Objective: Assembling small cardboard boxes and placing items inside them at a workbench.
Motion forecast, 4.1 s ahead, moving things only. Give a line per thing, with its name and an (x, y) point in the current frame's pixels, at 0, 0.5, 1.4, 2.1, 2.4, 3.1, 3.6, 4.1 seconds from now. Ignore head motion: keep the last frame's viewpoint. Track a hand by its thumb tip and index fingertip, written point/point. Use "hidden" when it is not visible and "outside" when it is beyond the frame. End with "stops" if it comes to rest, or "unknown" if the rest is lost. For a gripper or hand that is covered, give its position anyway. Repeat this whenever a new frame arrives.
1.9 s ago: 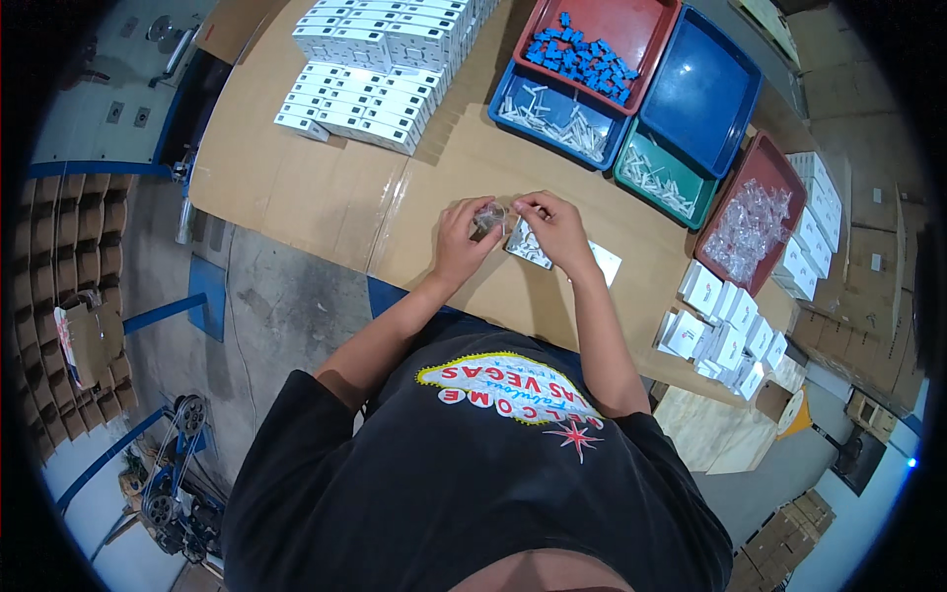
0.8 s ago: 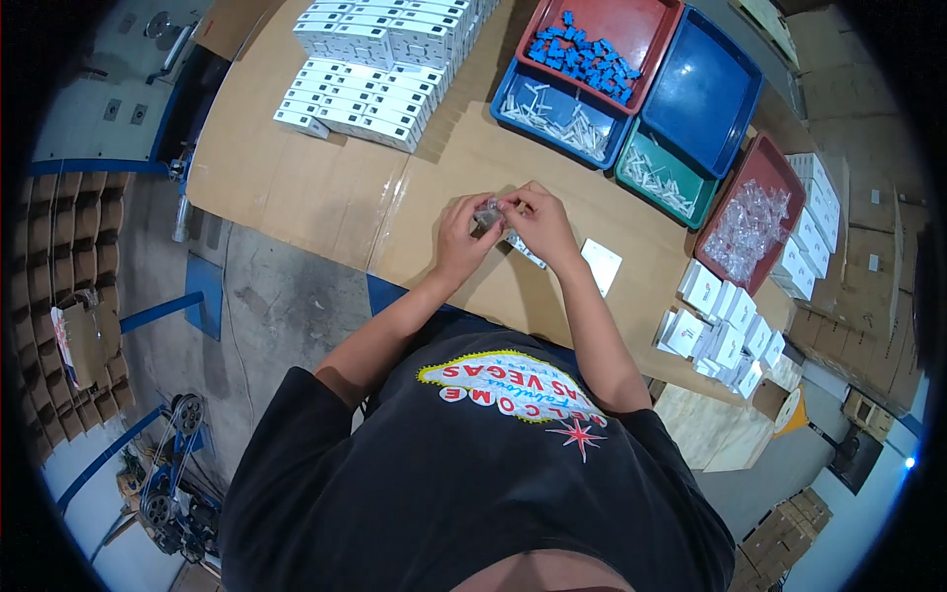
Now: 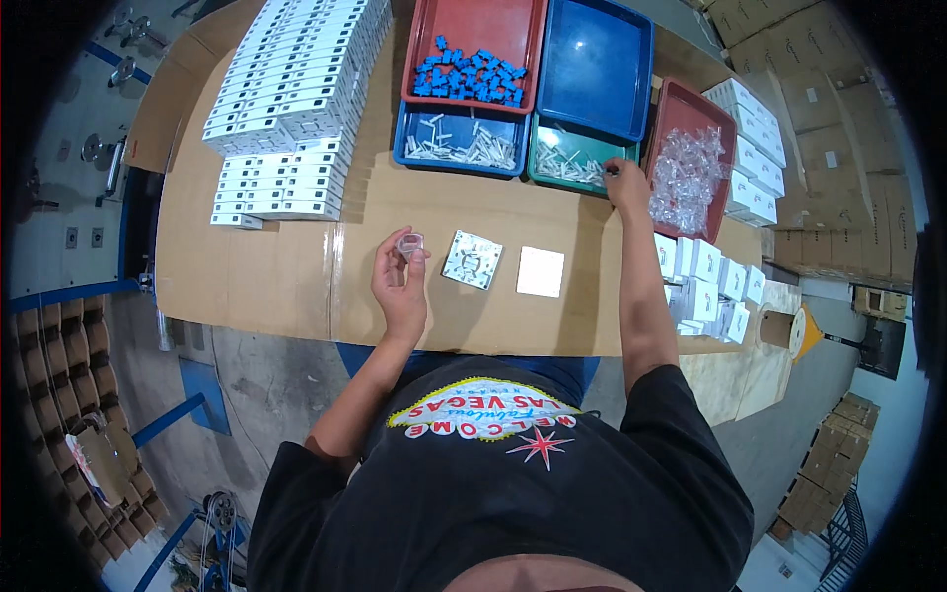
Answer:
small clear plastic bag: (410, 246) (428, 259) (460, 268) (460, 269) (468, 254) (477, 248) stops
small white plastic piece: (607, 173) (618, 176) (469, 259) hidden hidden hidden hidden hidden
left hand: (422, 252)/(408, 231) (438, 257)/(421, 234) (479, 276)/(463, 245) (476, 278)/(466, 242) (467, 271)/(448, 235) (459, 261)/(456, 248) (456, 257)/(456, 242) (466, 262)/(462, 236)
right hand: (609, 171)/(606, 165) (606, 173)/(607, 168) (483, 261)/(483, 251) (478, 269)/(479, 260) (490, 257)/(488, 254) (494, 252)/(496, 242) (502, 254)/(496, 244) (496, 248)/(491, 240)

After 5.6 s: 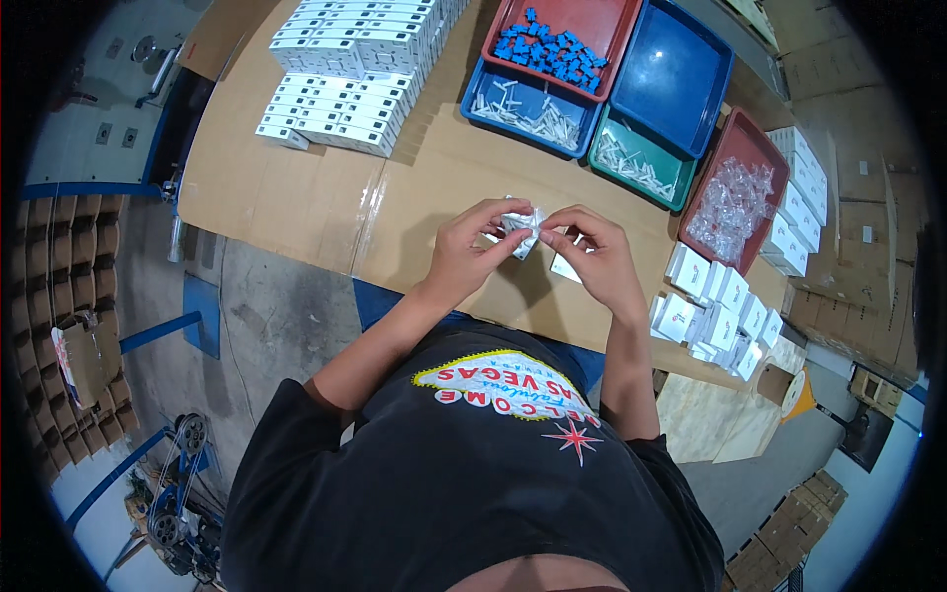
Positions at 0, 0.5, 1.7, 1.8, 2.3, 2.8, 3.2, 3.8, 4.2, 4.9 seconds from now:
small clear plastic bag: (521, 222) (525, 221) (530, 224) (529, 225) (529, 224) (532, 225) (530, 224) (525, 229) (524, 228) (508, 249)
left hand: (522, 235)/(524, 206) (520, 235)/(517, 194) (523, 220)/(526, 209) (522, 220)/(527, 210) (522, 220)/(526, 212) (524, 224)/(529, 216) (520, 222)/(525, 219) (522, 225)/(522, 219) (517, 223)/(518, 220) (504, 234)/(504, 221)
right hand: (545, 238)/(542, 227) (553, 237)/(548, 224) (542, 227)/(541, 221) (542, 226)/(542, 221) (539, 227)/(539, 217) (542, 224)/(543, 221) (538, 227)/(539, 220) (531, 225)/(534, 225) (532, 223)/(535, 225) (528, 249)/(518, 244)

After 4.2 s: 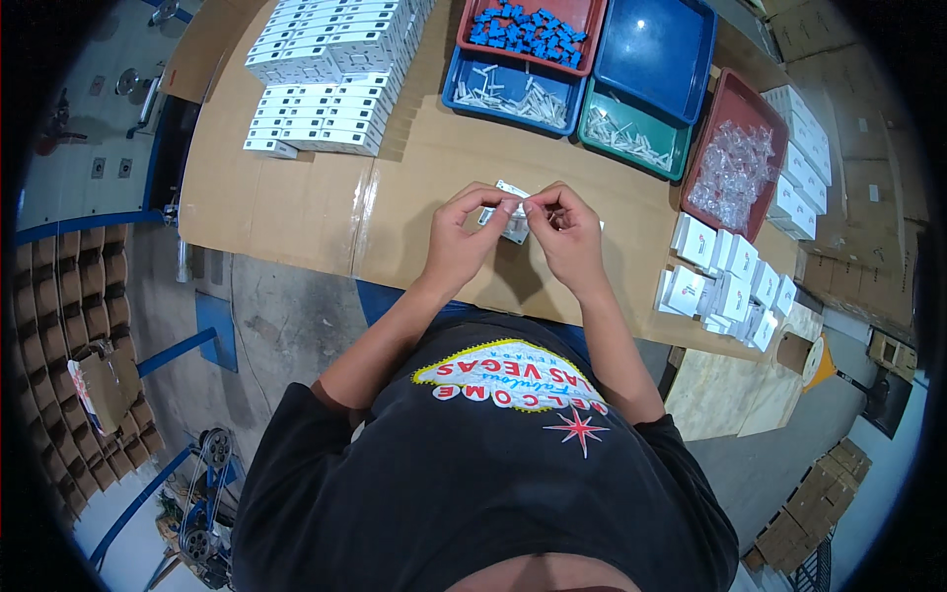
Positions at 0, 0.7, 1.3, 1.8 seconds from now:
small clear plastic bag: (516, 212) (504, 235) (517, 238) (508, 221)
left hand: (508, 207)/(509, 205) (498, 220)/(497, 207) (500, 242)/(506, 229) (497, 213)/(498, 203)
right hand: (523, 206)/(528, 208) (524, 233)/(513, 228) (537, 244)/(529, 235) (521, 224)/(522, 221)

